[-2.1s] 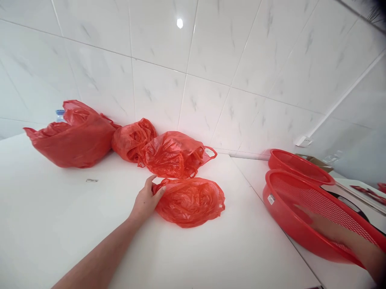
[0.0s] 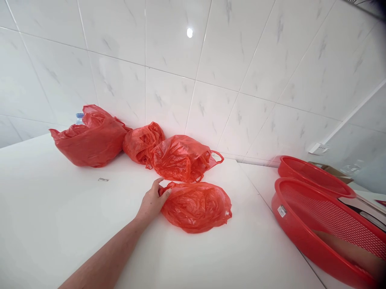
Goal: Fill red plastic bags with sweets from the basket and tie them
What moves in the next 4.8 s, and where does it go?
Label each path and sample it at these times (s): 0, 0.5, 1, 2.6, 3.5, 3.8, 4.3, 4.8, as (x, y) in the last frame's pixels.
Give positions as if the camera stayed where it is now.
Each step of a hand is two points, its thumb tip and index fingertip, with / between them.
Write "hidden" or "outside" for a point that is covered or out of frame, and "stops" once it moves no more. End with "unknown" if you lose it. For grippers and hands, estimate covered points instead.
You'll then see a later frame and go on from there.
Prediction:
red and gold sweet packets: hidden hidden (235, 191) (196, 200) stops

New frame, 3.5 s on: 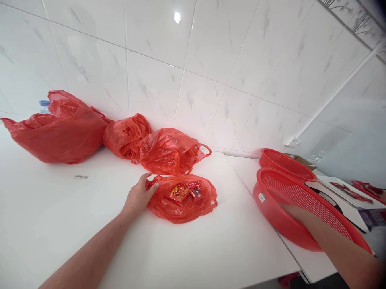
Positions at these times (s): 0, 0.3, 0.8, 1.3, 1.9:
small red wrapped sweets: hidden hidden hidden (273, 175) (170, 194)
left hand: (157, 183)/(152, 174) (157, 183)/(152, 174) (157, 183)/(152, 174) (156, 184)/(152, 175) (153, 180)/(150, 185)

